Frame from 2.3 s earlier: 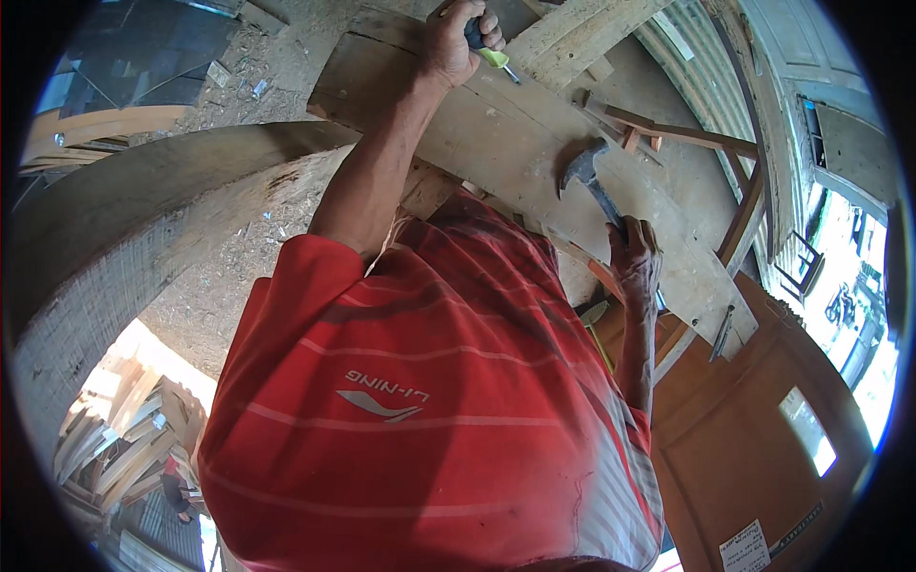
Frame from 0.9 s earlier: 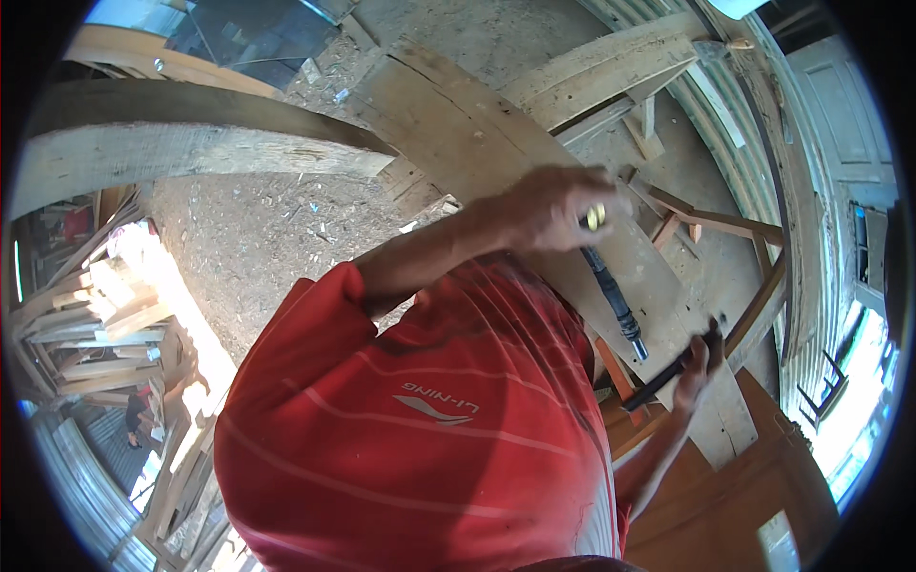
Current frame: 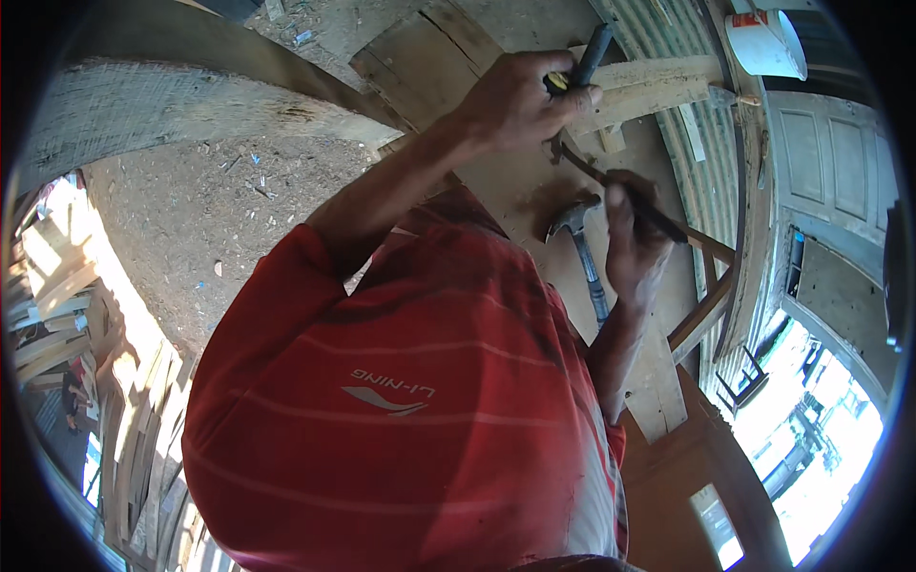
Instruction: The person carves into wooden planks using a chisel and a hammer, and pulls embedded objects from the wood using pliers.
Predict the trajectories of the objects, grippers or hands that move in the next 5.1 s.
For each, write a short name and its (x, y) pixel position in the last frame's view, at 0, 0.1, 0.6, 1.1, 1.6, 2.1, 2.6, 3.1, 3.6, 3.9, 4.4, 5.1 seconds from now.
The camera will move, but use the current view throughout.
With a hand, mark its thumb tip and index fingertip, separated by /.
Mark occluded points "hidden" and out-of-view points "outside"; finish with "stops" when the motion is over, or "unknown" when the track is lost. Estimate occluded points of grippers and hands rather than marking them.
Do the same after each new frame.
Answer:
chisel with black and yellow handle: (555, 86) (556, 62) (542, 65) (561, 87) (552, 88) (544, 82) (515, 84) (551, 57) (558, 68) (560, 75) (565, 85) hidden
long black pincer pliers: (594, 150) (604, 131) (582, 97) (586, 84) (570, 69) (560, 65) (535, 60) (561, 47) (557, 63) (554, 69) (549, 77) (584, 91)
left hand: (595, 97)/(577, 95) (594, 79)/(576, 80) (571, 75)/(556, 68) (586, 100)/(578, 78) (578, 116)/(564, 95) (573, 110)/(554, 107) (564, 83)/(554, 90) (582, 73)/(571, 77) (586, 86)/(576, 86) (586, 90)/(579, 96) (581, 108)/(571, 112) (583, 133)/(604, 113)
right hand: (615, 197)/(615, 177) (632, 148)/(634, 149) (609, 104)/(611, 109) (637, 65)/(580, 64) (626, 37)/(572, 65) (610, 22)/(566, 60) outside/(551, 25) (642, 14)/(603, 10) (626, 49)/(611, 30) (618, 57)/(624, 34) (623, 68)/(606, 73) (651, 64)/(621, 90)

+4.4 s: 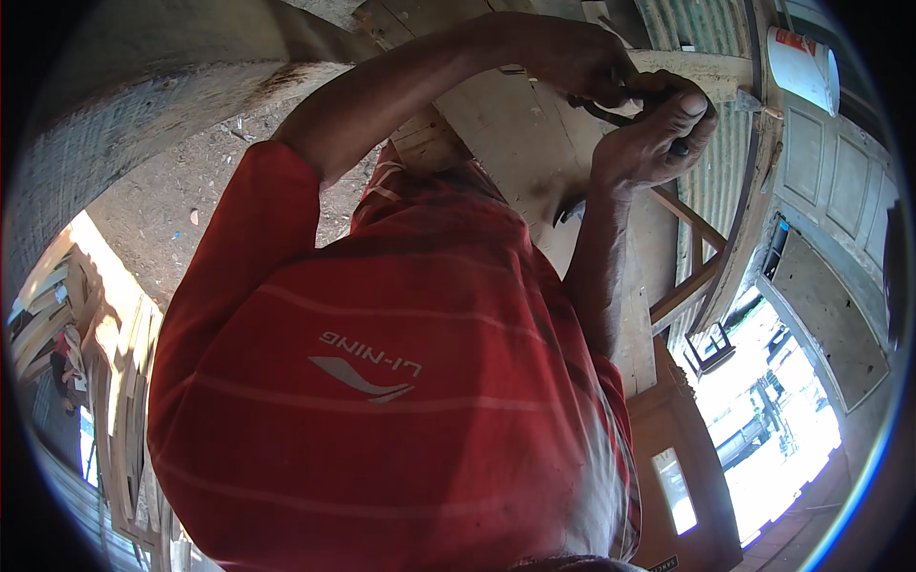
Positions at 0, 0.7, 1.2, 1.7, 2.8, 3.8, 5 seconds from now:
chisel with black and yellow handle: (607, 74) hidden hidden hidden (534, 34) (569, 43) (637, 90)
claw hammer: (572, 210) (572, 210) (572, 210) (572, 210) (572, 210) (551, 248) (707, 318)
long black pincer pliers: (630, 110) (651, 121) (671, 149) (673, 156) (640, 330) (641, 312) (641, 312)
left hand: (621, 105)/(606, 103) (613, 125)/(638, 107) (607, 127)/(626, 111) (609, 130)/(618, 111) (559, 69)/(522, 39) (609, 43)/(596, 38) (656, 111)/(667, 104)
right hand: (695, 101)/(665, 86) (720, 100)/(675, 108) (720, 130)/(675, 125) (719, 137)/(674, 128) (605, 283)/(627, 281) (520, 262)/(518, 267) (679, 299)/(668, 276)

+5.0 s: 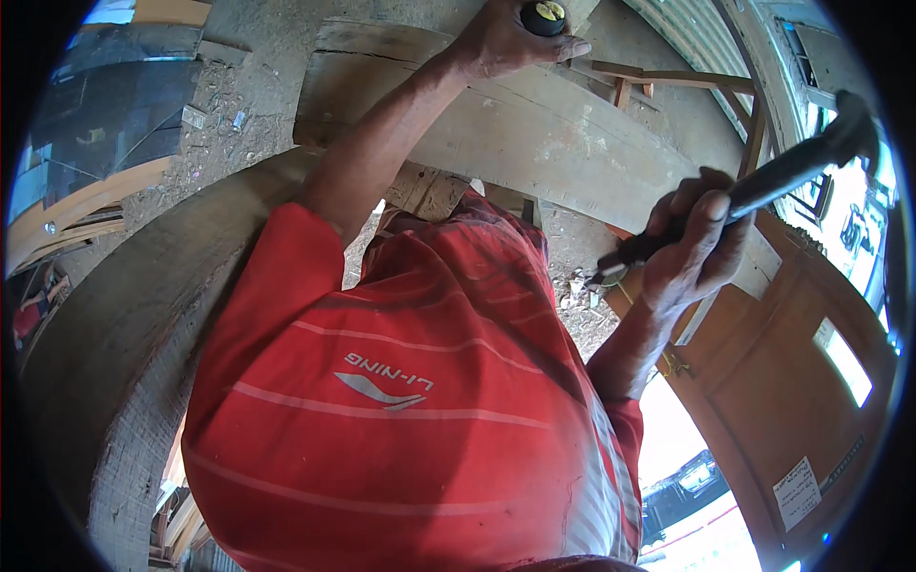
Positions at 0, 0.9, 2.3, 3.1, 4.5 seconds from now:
chisel with black and yellow handle: (542, 19) (546, 20) (467, 32) (476, 37) (484, 39)
claw hammer: (744, 196) (630, 115) (578, 178) stops
long black pincer pliers: (706, 216) (706, 216) (759, 106) (769, 77) (769, 77)
left hand: (570, 22)/(579, 6) (584, 54)/(574, 38) (496, 37)/(485, 31) (504, 39)/(486, 36) (518, 43)/(492, 43)
right hand: (712, 190)/(693, 171) (605, 145)/(616, 160) (745, 122)/(753, 125) outside outside

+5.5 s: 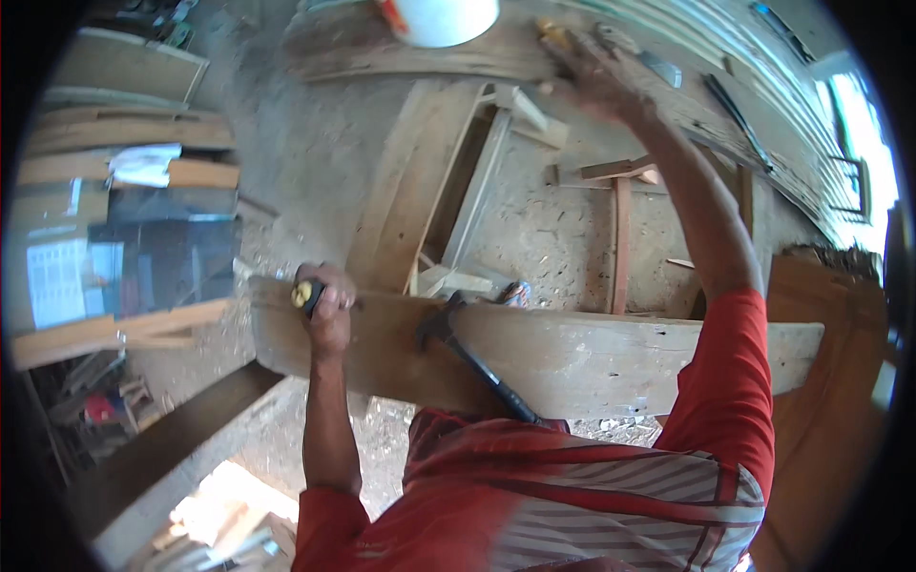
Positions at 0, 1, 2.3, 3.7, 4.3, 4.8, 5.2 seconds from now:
chisel with black and yellow handle: (309, 295) (341, 283) (330, 248) (370, 255) (376, 244) (359, 250) (382, 219)
claw hammer: (479, 368) (499, 347) (510, 349) outside (354, 562) (479, 334) (503, 334)
left hand: (333, 290)/(326, 281) (366, 280)/(365, 283) (346, 237)/(349, 249) (397, 269)/(389, 262) (402, 264)/(397, 249) (388, 269)/(379, 266) (411, 213)/(399, 219)
right hand: (556, 77)/(548, 34) (501, 378)/(515, 369) (505, 372)/(523, 368) outside/(396, 525) (369, 496)/(385, 472) (454, 350)/(474, 361) (477, 346)/(492, 359)

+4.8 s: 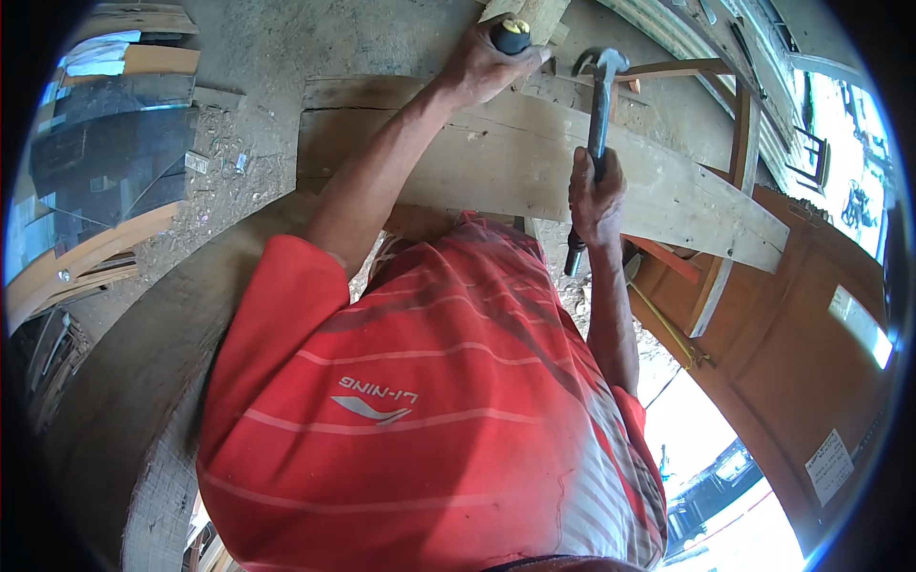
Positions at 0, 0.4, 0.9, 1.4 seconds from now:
chisel with black and yellow handle: (511, 37) (501, 30) (478, 41) (448, 103)
left hand: (548, 57)/(528, 56) (538, 29)/(520, 34) (513, 45)/(501, 42) (469, 118)/(467, 94)

